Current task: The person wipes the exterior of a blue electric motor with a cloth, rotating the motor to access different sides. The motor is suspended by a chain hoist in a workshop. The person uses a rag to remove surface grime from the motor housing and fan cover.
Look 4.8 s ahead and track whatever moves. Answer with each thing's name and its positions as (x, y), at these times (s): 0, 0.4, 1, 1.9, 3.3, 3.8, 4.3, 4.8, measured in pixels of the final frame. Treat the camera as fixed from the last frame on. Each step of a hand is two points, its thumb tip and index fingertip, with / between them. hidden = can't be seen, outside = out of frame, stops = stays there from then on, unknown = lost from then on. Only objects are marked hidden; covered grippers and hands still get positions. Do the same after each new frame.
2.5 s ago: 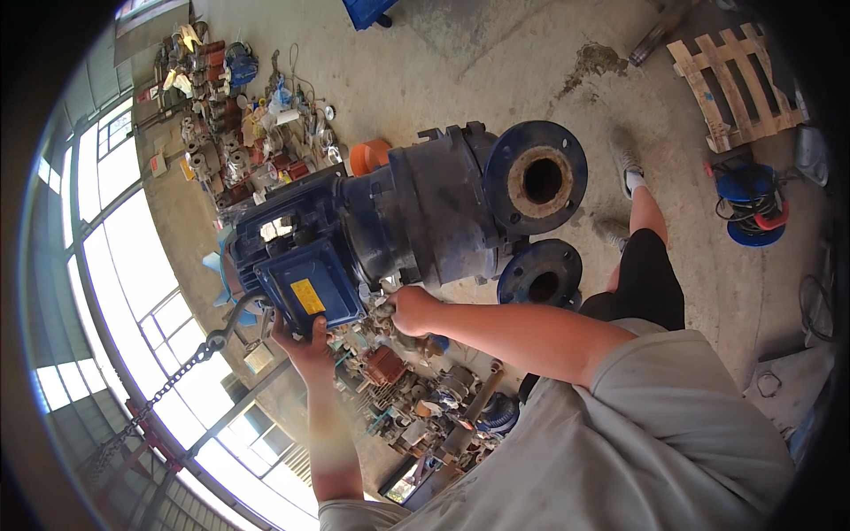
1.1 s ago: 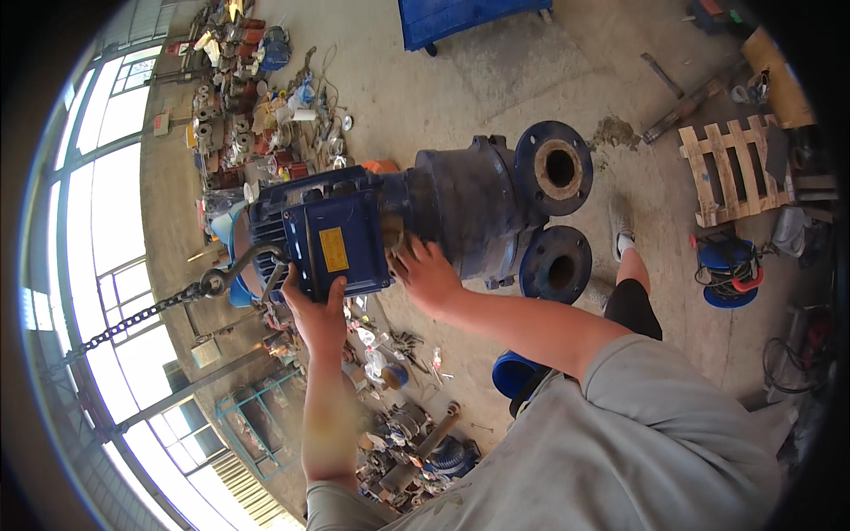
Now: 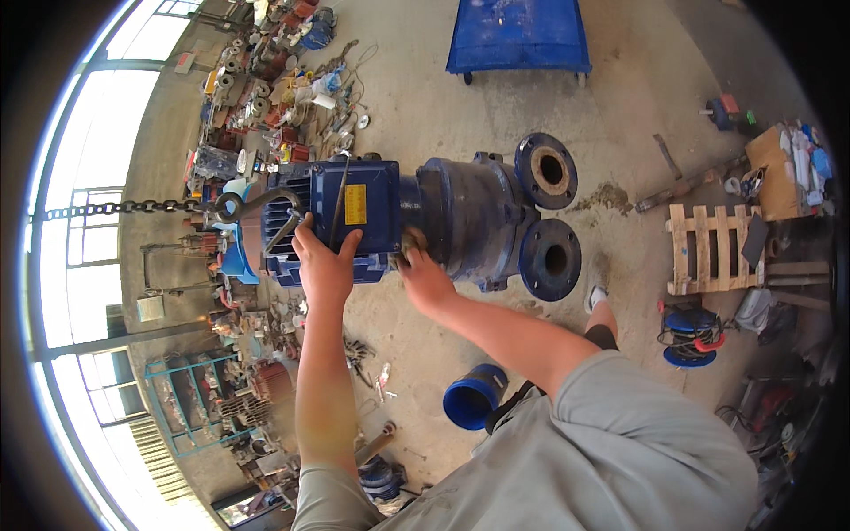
blue electric motor with pump: (392, 223) (394, 226) (382, 233) (385, 217) (373, 223) (375, 234) (384, 232) (391, 227)
dirty gray rag: (409, 244) (441, 226) (458, 192) (472, 188) (464, 227) (460, 211) (435, 233) (425, 291)
thin metal scraper tool: (339, 202) (353, 204) (367, 185) (376, 197) (365, 184) (372, 183) (390, 185) (387, 182)
left hand: (358, 233)/(306, 215) (373, 232)/(317, 219) (392, 217)/(335, 209) (400, 228)/(340, 218) (392, 215)/(334, 209) (389, 220)/(332, 192) (387, 220)/(329, 184) (382, 208)/(321, 175)
right hand: (406, 254)/(405, 240) (451, 216)/(454, 211) (460, 200)/(455, 190) (471, 171)/(455, 157) (458, 201)/(457, 198) (456, 202)/(453, 193) (442, 253)/(436, 226) (428, 280)/(431, 266)

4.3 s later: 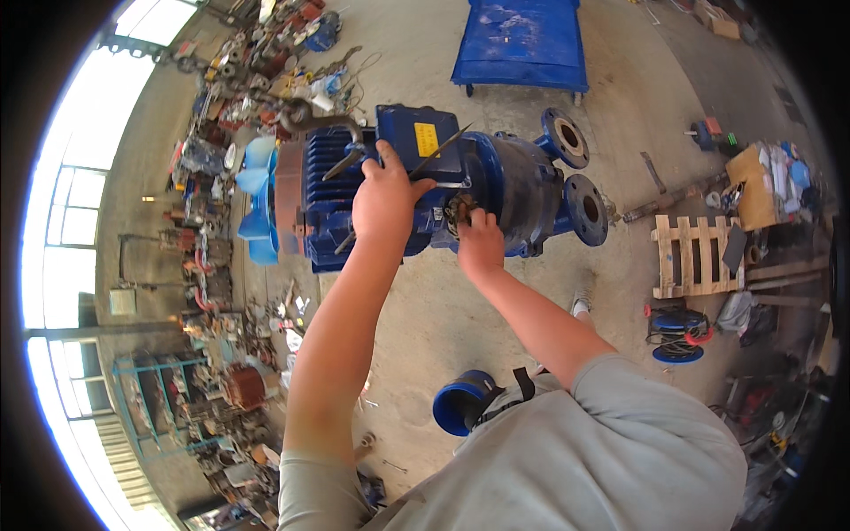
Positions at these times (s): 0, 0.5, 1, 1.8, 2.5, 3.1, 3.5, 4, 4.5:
blue electric motor with pump: (425, 196) (433, 191) (434, 185) (440, 176) (427, 187) (428, 200) (431, 199) (449, 205) (469, 211)
dirty gray rag: (460, 214) (440, 276) (453, 227) (454, 246) (512, 184) (495, 275) (492, 251) (610, 287) (577, 476)
thin metal scraper tool: (438, 151) (437, 147) (442, 132) (438, 130) (443, 127) (426, 138) (417, 147) (419, 182) (589, 370)
left hand: (430, 185)/(375, 143) (430, 171)/(371, 132) (430, 157)/(370, 122) (431, 154)/(367, 126) (437, 150)/(376, 132) (420, 162)/(357, 147) (412, 167)/(350, 156) (435, 212)/(396, 191) (578, 368)/(573, 362)
right hand: (465, 234)/(461, 207) (445, 264)/(447, 251) (448, 245)/(447, 223) (451, 255)/(448, 240) (518, 182)/(514, 174) (503, 263)/(500, 257) (483, 254)/(482, 236) (610, 293)/(614, 288) (582, 474)/(585, 471)

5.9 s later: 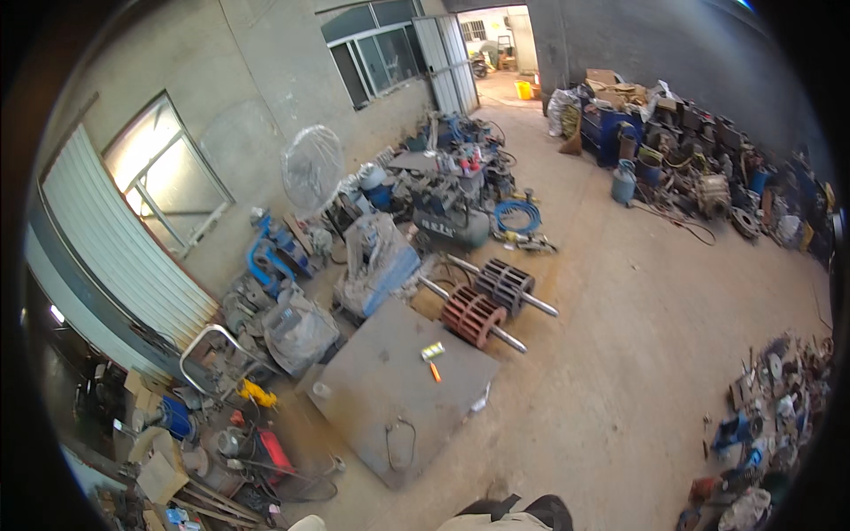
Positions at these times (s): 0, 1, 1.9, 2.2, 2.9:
right hand: (600, 507)/(589, 520) (610, 198)/(610, 212) (596, 129)/(597, 137) (591, 116)/(594, 123) (555, 86)/(556, 90)

